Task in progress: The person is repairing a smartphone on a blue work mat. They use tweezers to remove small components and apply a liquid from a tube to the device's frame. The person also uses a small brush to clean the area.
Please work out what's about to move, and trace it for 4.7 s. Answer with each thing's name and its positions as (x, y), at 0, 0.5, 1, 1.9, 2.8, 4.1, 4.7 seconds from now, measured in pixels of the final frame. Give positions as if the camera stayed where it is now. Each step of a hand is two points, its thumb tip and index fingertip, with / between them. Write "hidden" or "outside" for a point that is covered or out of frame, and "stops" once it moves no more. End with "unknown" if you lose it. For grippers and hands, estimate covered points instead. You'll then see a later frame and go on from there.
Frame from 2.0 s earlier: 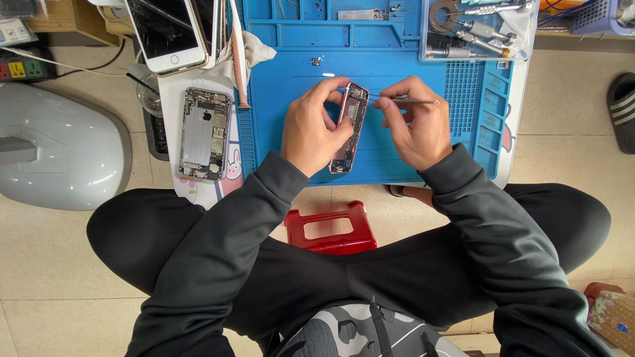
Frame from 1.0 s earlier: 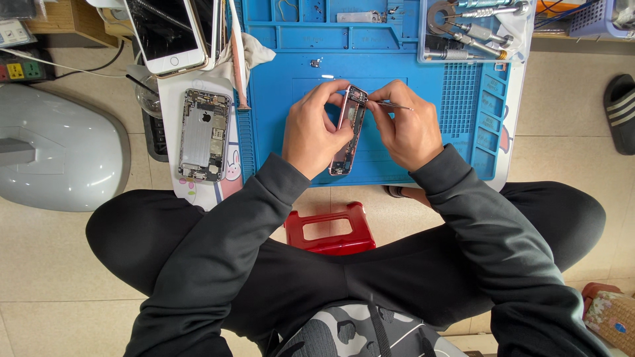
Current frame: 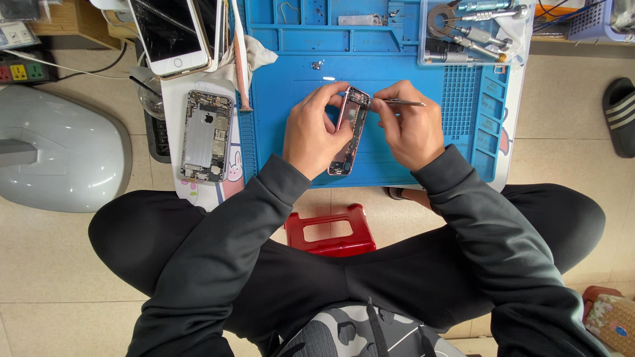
opened pink phone housing: (350, 131) (348, 140) (340, 132) (333, 133) (331, 135) (331, 136) (331, 128)
metal tweezers: (397, 102) (422, 89) (415, 96) (413, 96) (358, 128) (359, 129) (416, 98)
left hand: (346, 123)/(347, 85) (347, 119)/(360, 102) (340, 116)/(359, 107) (369, 145)/(364, 114) (320, 163)/(312, 122) (320, 164)/(313, 123) (356, 157)/(353, 118)
right hand: (380, 99)/(381, 100) (399, 90)/(395, 92) (392, 99)/(388, 100) (392, 98)/(387, 101) (345, 130)/(341, 127) (346, 129)/(344, 126) (398, 96)/(396, 94)

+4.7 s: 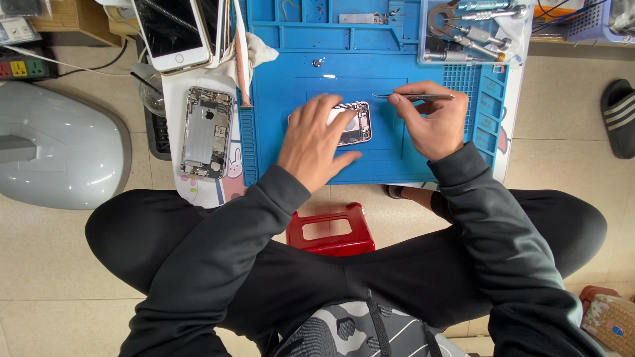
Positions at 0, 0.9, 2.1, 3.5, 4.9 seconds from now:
metal tweezers: (415, 96) (423, 92) (421, 98) (443, 82) (443, 82)
silver precision screwdriver: (482, 36) (482, 36) (482, 36) (482, 36) (424, 84)
left hand: (355, 154)/(352, 116) (370, 140)/(365, 109) (366, 142)/(367, 108) (367, 140)/(365, 106) (364, 142)/(370, 108)
right hand: (397, 94)/(396, 91) (389, 105)/(389, 101) (390, 103)/(388, 100) (456, 73)/(448, 60) (406, 86)/(406, 82)

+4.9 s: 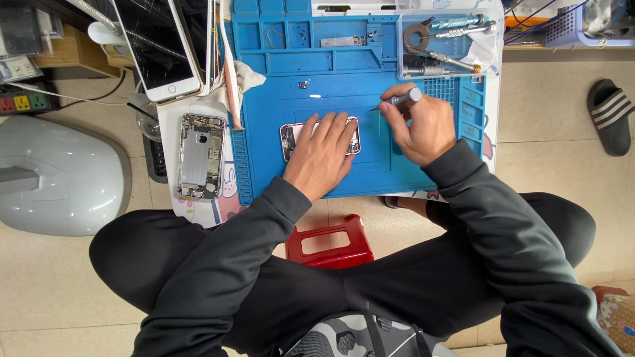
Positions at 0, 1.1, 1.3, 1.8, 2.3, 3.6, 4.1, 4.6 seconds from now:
silver precision screwdriver: (402, 99) (384, 110) (384, 110) (380, 113) (370, 106) (356, 110) (359, 109) (459, 60)
right hand: (385, 102)/(385, 97) (368, 113)/(369, 109) (367, 113)/(368, 109) (365, 116)/(366, 109) (355, 113)/(364, 79) (359, 100)/(352, 91) (360, 100)/(358, 86) (470, 57)/(468, 52)

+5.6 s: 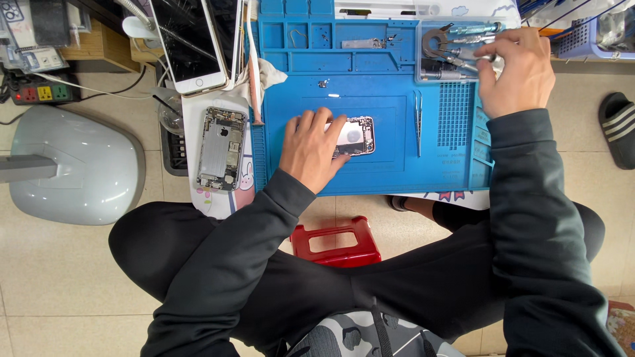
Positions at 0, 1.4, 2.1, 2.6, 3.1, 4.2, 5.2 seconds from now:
opened pink phone housing: (334, 137) (358, 153) stops
metal tweezers: (419, 123) (412, 108) (408, 107) (408, 113) (408, 113) (408, 112) hidden
small metal phone bracket: (323, 83) (323, 83) (323, 83) (323, 83) (324, 82) (326, 83) (345, 123)
left hand: (347, 155)/(341, 120) (352, 149)/(341, 118) (353, 149)/(349, 124) (335, 108)/(336, 102) (324, 86)/(322, 85) (327, 87)/(321, 90) (343, 131)/(349, 116)
right hand: (485, 61)/(479, 55) (410, 119)/(417, 115) (411, 119)/(415, 115) (412, 120)/(416, 115) (412, 119)/(417, 115) (409, 119)/(417, 112) (355, 122)/(355, 125)

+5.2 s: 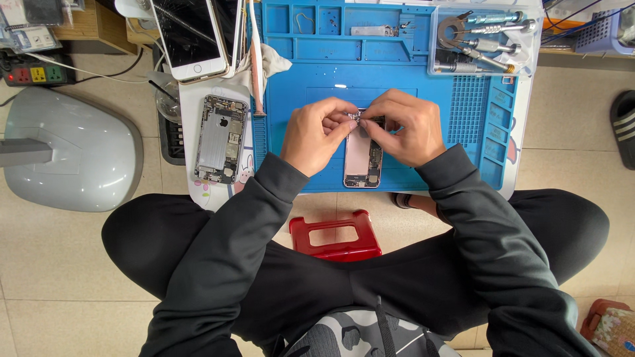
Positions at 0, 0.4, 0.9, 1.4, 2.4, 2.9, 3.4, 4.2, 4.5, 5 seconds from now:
left hand: (351, 124)/(358, 108) (342, 125)/(343, 110) (357, 153)/(355, 121) (360, 152)/(355, 115) (356, 153)/(352, 116) (360, 151)/(352, 116) (361, 151)/(353, 118) (361, 151)/(354, 117) (361, 148)/(349, 117) (349, 117)/(336, 93)
right hand: (365, 115)/(364, 119) (365, 108)/(365, 109) (364, 105)/(368, 110) (365, 104)/(368, 109) (363, 107)/(364, 108) (362, 109)/(364, 107) (362, 109)/(363, 107) (361, 109)/(363, 105) (393, 88)/(396, 79) (414, 113)/(408, 96)

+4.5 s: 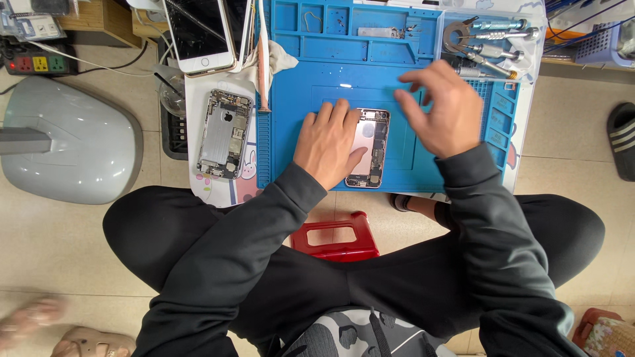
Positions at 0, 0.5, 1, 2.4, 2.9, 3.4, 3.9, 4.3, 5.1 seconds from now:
metal tweezers: hidden (416, 108) (421, 85) (389, 84) (373, 86) (373, 87) (393, 94) (388, 103) (451, 146)
left hand: (364, 148)/(353, 117) (353, 117)/(341, 92) (356, 132)/(354, 108) (357, 139)/(354, 111) (356, 139)/(353, 110) (357, 139)/(354, 109) (349, 96)/(346, 93) (352, 96)/(354, 92) (385, 125)/(389, 119)
right hand: (398, 90)/(402, 81) (417, 115)/(412, 98) (419, 97)/(415, 76) (369, 78)/(370, 71) (357, 81)/(354, 75) (354, 81)/(352, 76) (376, 89)/(372, 85) (375, 97)/(370, 95) (423, 127)/(421, 129)

